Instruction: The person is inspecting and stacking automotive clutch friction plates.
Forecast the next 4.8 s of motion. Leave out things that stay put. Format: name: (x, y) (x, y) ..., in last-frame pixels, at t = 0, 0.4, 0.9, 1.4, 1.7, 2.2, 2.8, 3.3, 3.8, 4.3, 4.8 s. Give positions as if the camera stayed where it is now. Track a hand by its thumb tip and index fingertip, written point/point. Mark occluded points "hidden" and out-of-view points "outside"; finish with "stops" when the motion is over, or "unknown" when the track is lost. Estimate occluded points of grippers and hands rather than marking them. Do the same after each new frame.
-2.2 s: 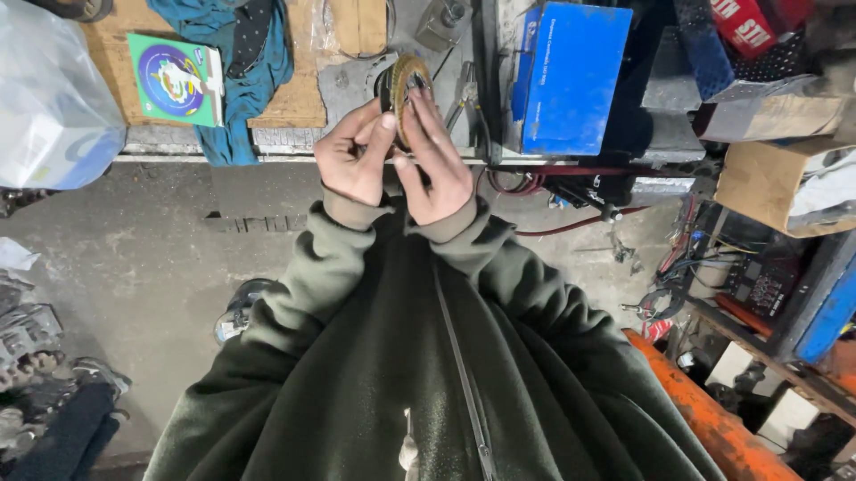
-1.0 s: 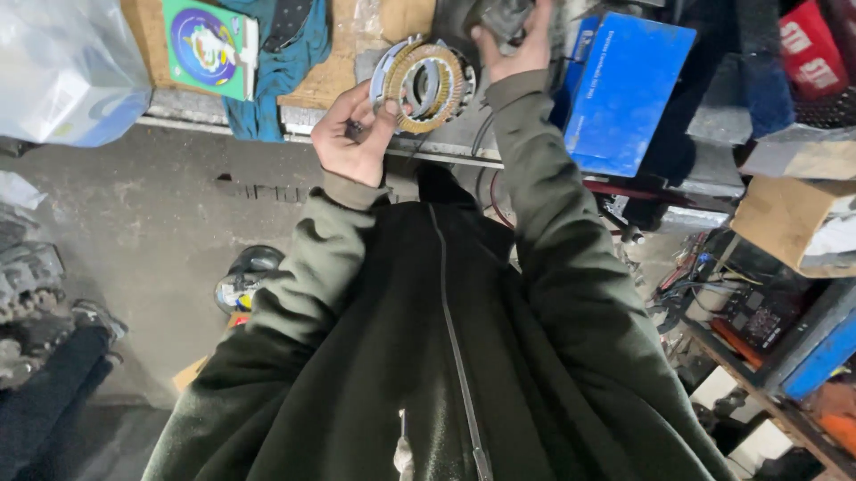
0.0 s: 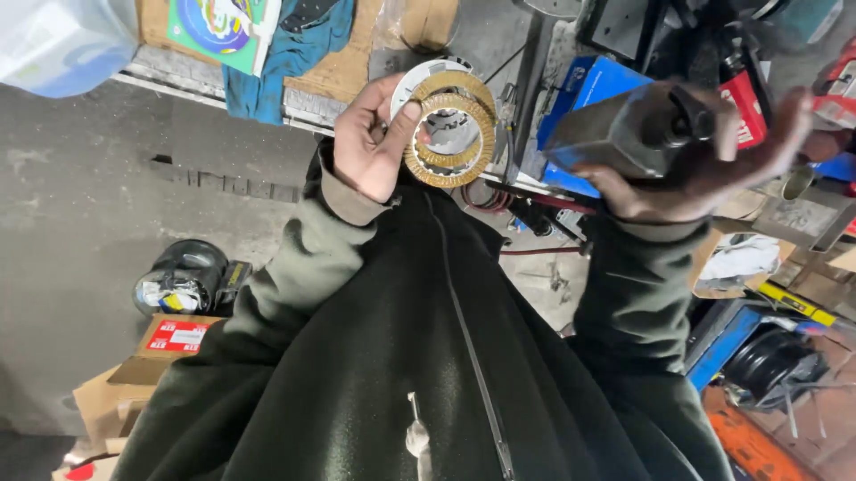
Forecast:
stack of gold clutch friction plates: (445, 126) (434, 167) (429, 185) (438, 198) (445, 199) (449, 197) (455, 214) (443, 203) (437, 192) (438, 170) (448, 179)
translucent oil bottle: (629, 136) (519, 176) (527, 176) (530, 180) (526, 171) (530, 177) (530, 182) (528, 187) (532, 198) (528, 204) (545, 201)
left hand: (414, 110)/(417, 83) (396, 128)/(393, 79) (407, 147)/(424, 115) (419, 153)/(438, 124) (418, 153)/(436, 127) (427, 152)/(447, 130) (439, 171)/(463, 141) (431, 166)/(457, 136) (410, 148)/(433, 113) (405, 134)/(422, 92) (412, 150)/(431, 107)
right hand: (564, 171)/(759, 114) (513, 192)/(587, 80) (508, 194)/(534, 154) (510, 189)/(528, 163) (505, 190)/(523, 148) (516, 184)/(517, 154) (513, 188)/(512, 168) (511, 192)/(513, 173) (500, 212)/(515, 187) (501, 211)/(512, 193) (504, 209)/(543, 178)

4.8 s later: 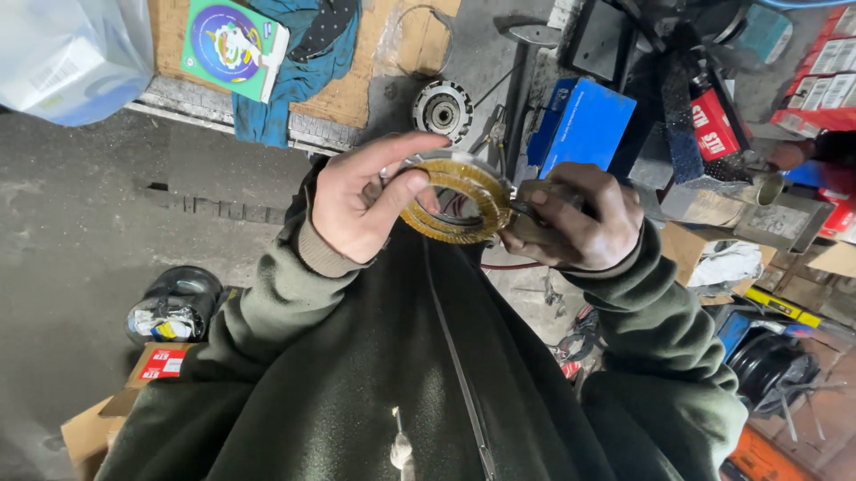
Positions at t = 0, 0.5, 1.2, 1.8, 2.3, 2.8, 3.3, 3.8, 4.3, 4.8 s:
stack of gold clutch friction plates: (452, 198) (456, 223) (463, 239) (468, 217) (424, 148) (443, 145) (454, 155) (467, 150) (456, 148) (438, 179)
translucent oil bottle: (546, 214) (559, 218) (550, 206) (561, 182) (518, 65) (538, 85) stops
left hand: (418, 172)/(434, 132) (438, 197)/(461, 162) (451, 212)/(477, 179) (456, 191)/(476, 156) (404, 133)/(401, 104) (411, 114)/(412, 121) (431, 153)/(430, 143) (439, 141)/(447, 124) (461, 151)/(447, 92) (354, 146)/(443, 155)
right hand: (503, 223)/(540, 193) (522, 249)/(538, 206) (518, 238)/(538, 204) (511, 209)/(534, 173) (477, 79)/(521, 35) (462, 160)/(451, 150) (485, 160)/(481, 144) (494, 152)/(493, 145) (478, 142)/(477, 149) (421, 208)/(489, 119)

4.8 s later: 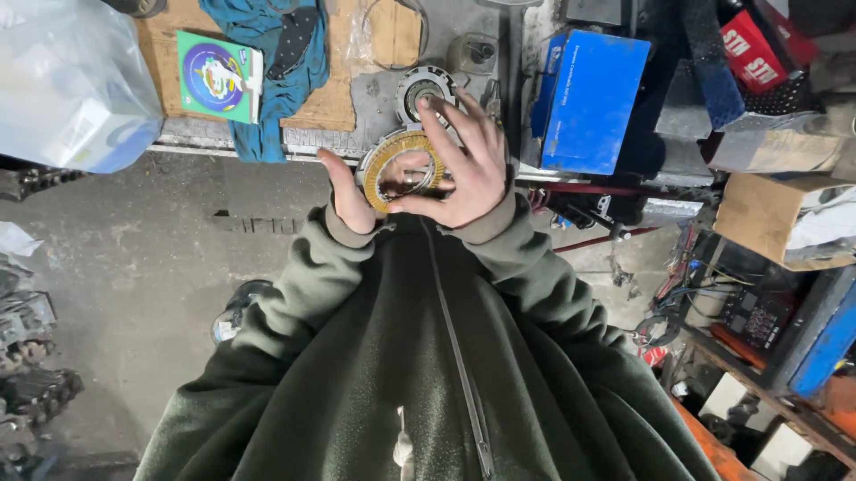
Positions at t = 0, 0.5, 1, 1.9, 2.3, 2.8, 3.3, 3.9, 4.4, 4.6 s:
stack of gold clutch friction plates: (404, 170) (418, 170) (394, 163) (402, 177) (390, 148) (372, 154) (371, 156) (424, 164) (444, 149) (446, 145)
left hand: (318, 153)/(419, 142) (342, 141)/(441, 138) (333, 132)/(416, 125) (335, 138)/(428, 135) (305, 136)/(394, 105) (307, 134)/(379, 94) (323, 139)/(387, 97) (413, 166)/(402, 147) (425, 150)/(425, 132) (426, 146)/(428, 126)
right hand: (388, 202)/(429, 102) (453, 152)/(448, 122) (386, 206)/(402, 101) (439, 125)/(443, 117) (411, 191)/(411, 166) (392, 193)/(371, 176) (401, 201)/(425, 122) (455, 172)/(449, 165) (465, 153)/(464, 145) (472, 153)/(471, 146)

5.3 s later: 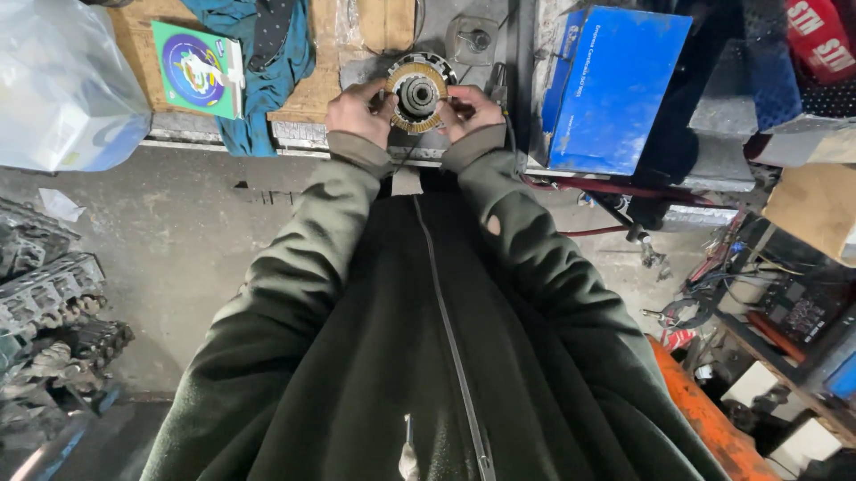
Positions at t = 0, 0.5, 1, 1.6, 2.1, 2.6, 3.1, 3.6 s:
stack of gold clutch friction plates: (416, 98) (422, 98) (420, 98) (419, 95) (419, 97) (419, 98) (424, 105) (274, 99)
left hand: (394, 97)/(382, 79) (387, 118)/(384, 86) (381, 115)/(382, 99) (375, 115)/(377, 100) (383, 112)/(375, 101) (377, 116)/(378, 102) (392, 113)/(385, 100) (240, 104)/(235, 94)
right hand: (440, 103)/(445, 90) (457, 109)/(458, 88) (454, 105)/(452, 82) (453, 99)/(452, 82) (453, 105)/(447, 85) (454, 102)/(450, 87) (454, 99)/(456, 92) (315, 102)/(318, 94)

